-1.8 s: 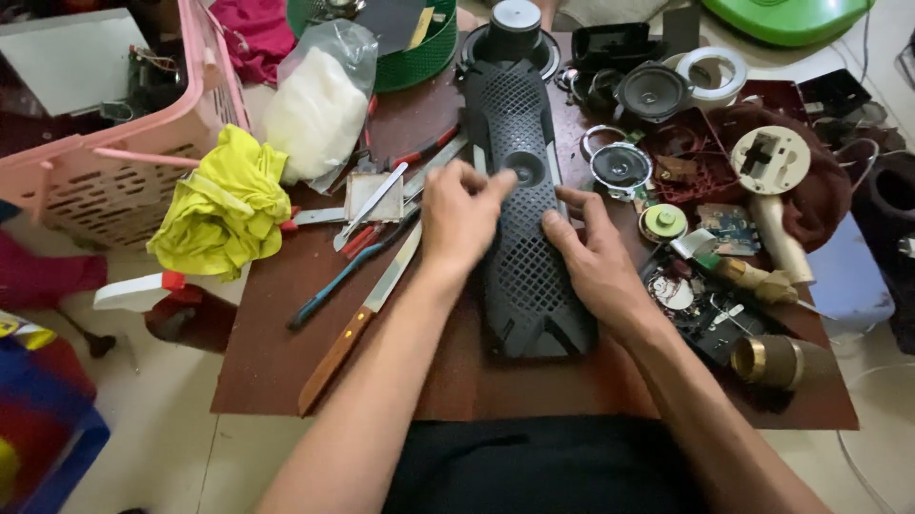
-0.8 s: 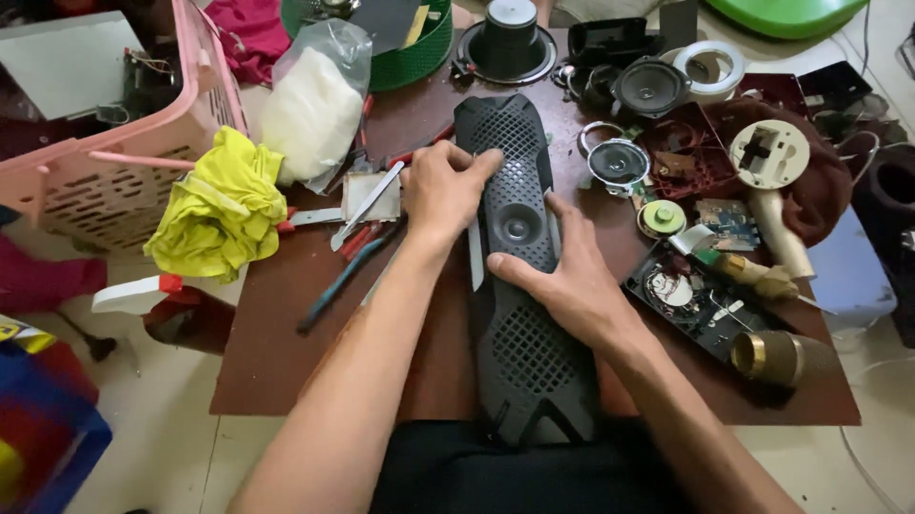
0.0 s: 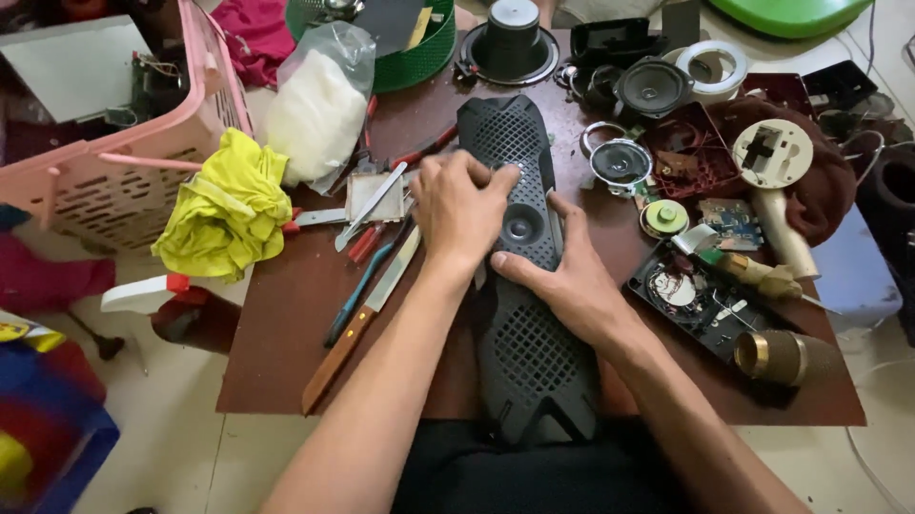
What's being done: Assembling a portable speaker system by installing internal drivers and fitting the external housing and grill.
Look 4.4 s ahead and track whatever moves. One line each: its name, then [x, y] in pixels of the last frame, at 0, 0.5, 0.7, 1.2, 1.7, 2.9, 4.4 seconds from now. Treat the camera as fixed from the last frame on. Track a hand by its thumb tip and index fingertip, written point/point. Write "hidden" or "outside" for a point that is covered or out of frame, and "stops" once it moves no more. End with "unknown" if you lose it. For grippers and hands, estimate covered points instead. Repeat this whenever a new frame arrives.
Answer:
left hand: [518, 171]/[486, 185] [521, 186]/[491, 196] [529, 186]/[497, 194] [537, 194]/[505, 196] [515, 195]/[491, 195] [540, 171]/[522, 176] [499, 155]/[480, 167]

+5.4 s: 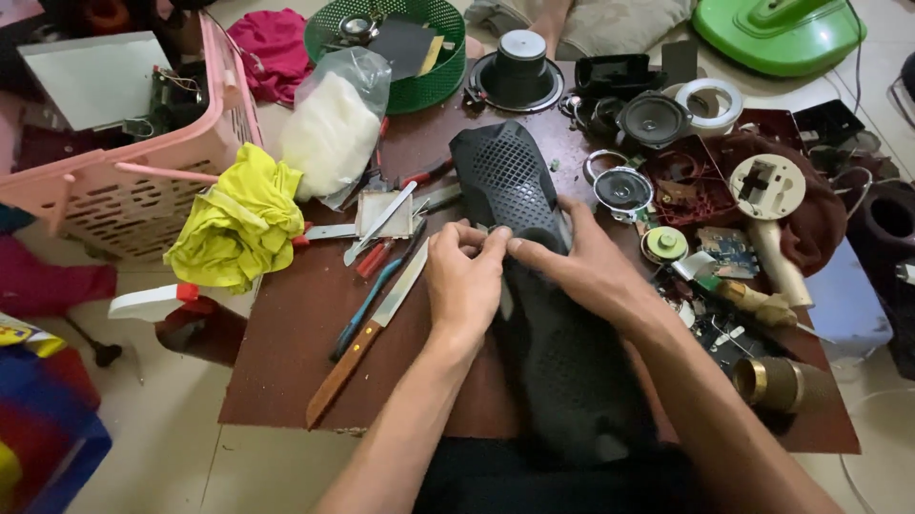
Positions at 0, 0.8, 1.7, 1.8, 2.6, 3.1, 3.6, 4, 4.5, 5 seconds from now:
black speaker grille panel with drivers: [543, 283] [552, 292] [551, 298] [554, 301] [551, 302] [550, 306] [554, 305] stops
left hand: [509, 235]/[490, 246] [511, 210]/[492, 224] [502, 199]/[480, 207] [497, 179]/[473, 187] [505, 193]/[484, 201] [490, 153]/[467, 158] [523, 169]/[509, 173] [519, 177]/[502, 185] [502, 195]/[482, 208] [479, 189]/[459, 199]
right hand: [499, 244]/[546, 197] [512, 291]/[565, 220] [500, 250]/[532, 190] [500, 250]/[530, 193] [509, 265]/[512, 212] [499, 274]/[504, 219] [508, 266]/[522, 205] [504, 271]/[532, 202] [507, 266]/[534, 199] [505, 263]/[541, 196]

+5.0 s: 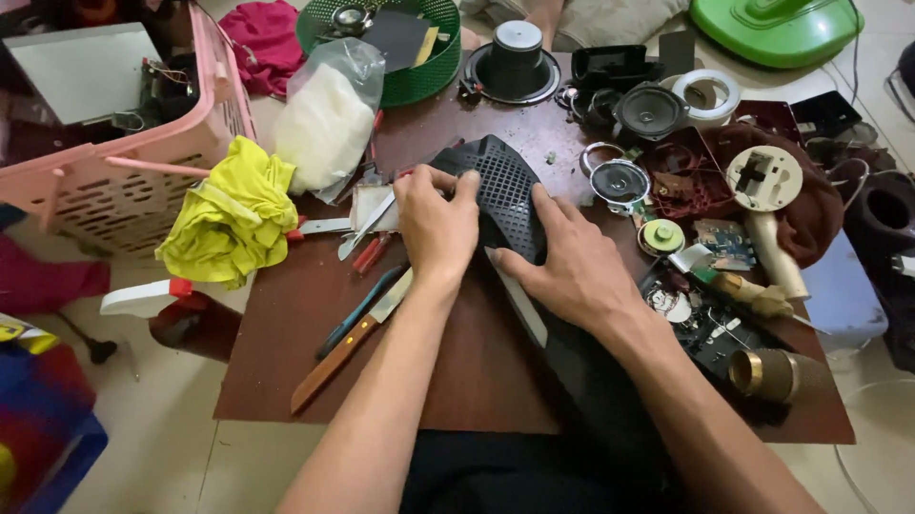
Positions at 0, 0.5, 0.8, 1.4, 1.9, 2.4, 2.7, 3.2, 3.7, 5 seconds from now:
small scrap of sandpaper: hidden hidden hidden [479, 233] [478, 235] [489, 204] [496, 184] hidden hidden hidden
left hand: [476, 180]/[455, 190] [474, 175]/[454, 192] [476, 179]/[456, 196] [494, 236]/[480, 254] [491, 234]/[478, 255] [491, 173]/[465, 179] [505, 207]/[485, 180] [504, 184]/[449, 165] [489, 176]/[436, 158] [516, 163]/[515, 151]
right hand: [502, 255]/[539, 187] [495, 257]/[539, 188] [496, 257]/[539, 186] [502, 261]/[541, 186] [521, 228]/[542, 187] [513, 230]/[541, 190] [517, 229]/[543, 187] [516, 229]/[542, 188] [514, 231]/[539, 189] [549, 197]/[563, 189]

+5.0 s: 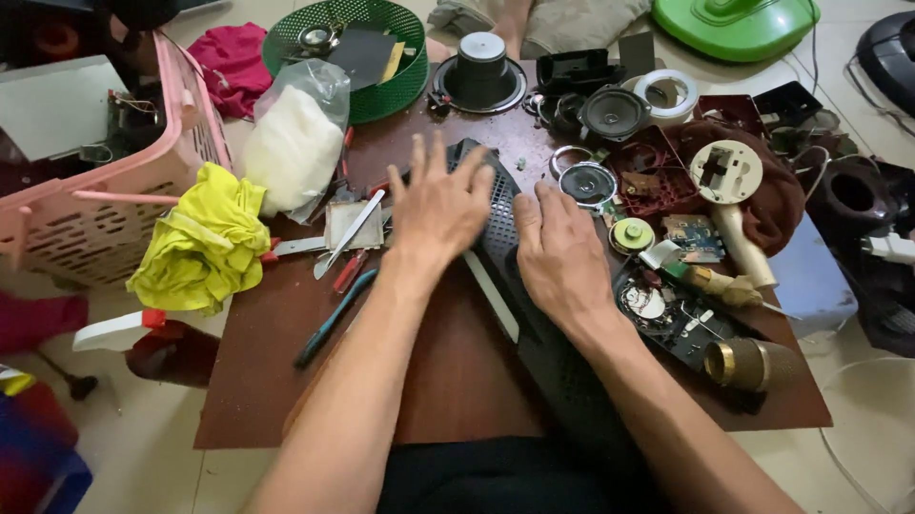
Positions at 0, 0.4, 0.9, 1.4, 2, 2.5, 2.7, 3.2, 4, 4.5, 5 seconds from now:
small scrap of sandpaper: hidden hidden [480, 226] hidden hidden [507, 210] hidden hidden hidden [478, 208] [464, 199]
left hand: [487, 166]/[487, 154] [517, 228]/[508, 193] [474, 204]/[475, 217] [480, 208]/[463, 206] [492, 209]/[457, 174] [521, 279]/[514, 219] [484, 206]/[450, 168] [502, 236]/[460, 193] [499, 225]/[452, 188] [506, 260]/[473, 207] [503, 242]/[457, 197]
right hand: [519, 197]/[536, 188] [516, 201]/[535, 183] [523, 192]/[536, 183] [509, 200]/[530, 190] [504, 198]/[529, 187] [520, 210]/[520, 171] [525, 221]/[526, 180] [523, 215]/[527, 181] [513, 213]/[524, 177] [510, 203]/[521, 177] [518, 206]/[523, 186]

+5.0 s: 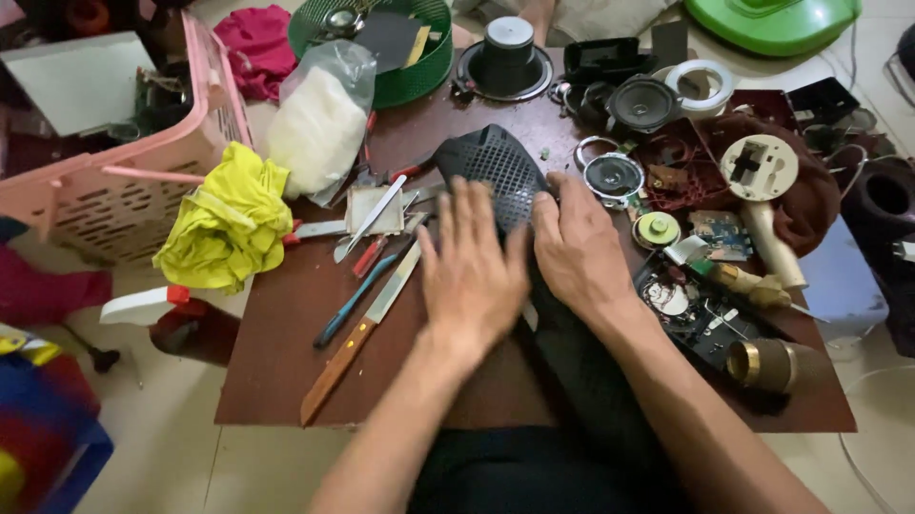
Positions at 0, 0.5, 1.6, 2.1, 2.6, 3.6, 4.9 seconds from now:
black speaker grille panel with drivers: [553, 280] [547, 277] [549, 275] [549, 280] [546, 278] [542, 251] [568, 238]
small scrap of sandpaper: [483, 187] [473, 212] [497, 201] [476, 170] [476, 164] [446, 209] [442, 236]
left hand: [521, 232]/[476, 185] [532, 254]/[467, 217] [542, 246]/[495, 202] [517, 199]/[476, 168] [509, 184]/[477, 162] [435, 220]/[445, 204] [521, 249]/[513, 252]
right hand: [539, 196]/[544, 176] [546, 192]/[541, 174] [544, 194]/[537, 180] [539, 188]/[534, 197] [538, 181]/[535, 198] [507, 251]/[565, 186] [575, 201]/[584, 209]

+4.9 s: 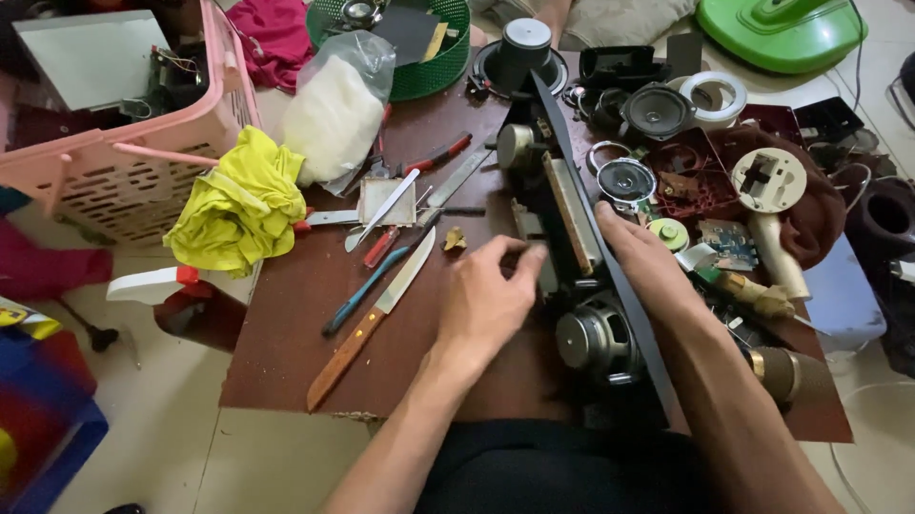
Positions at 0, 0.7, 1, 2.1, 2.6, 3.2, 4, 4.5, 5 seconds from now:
black speaker grille panel with drivers: [580, 246] [542, 276] [540, 277] [549, 275] [548, 272] [545, 273] [535, 275] stops
blue toothbrush: [375, 277] [375, 277] [375, 277] hidden [554, 222] [537, 235] [511, 254] [523, 255] [528, 253]
left hand: [537, 253]/[527, 256] [509, 254]/[494, 240] [511, 246]/[496, 237] [530, 259]/[532, 245] [543, 272]/[541, 266] [539, 260]/[537, 255] [510, 281]/[529, 253] [531, 262]/[551, 235] [536, 264]/[542, 246]
right hand: [591, 209]/[597, 218] [572, 244]/[558, 247] [584, 222]/[569, 259] [582, 233]/[581, 209] [584, 236]/[581, 211] [584, 236]/[581, 210] [543, 228]/[566, 202] [535, 254]/[547, 216] [526, 274]/[550, 232]

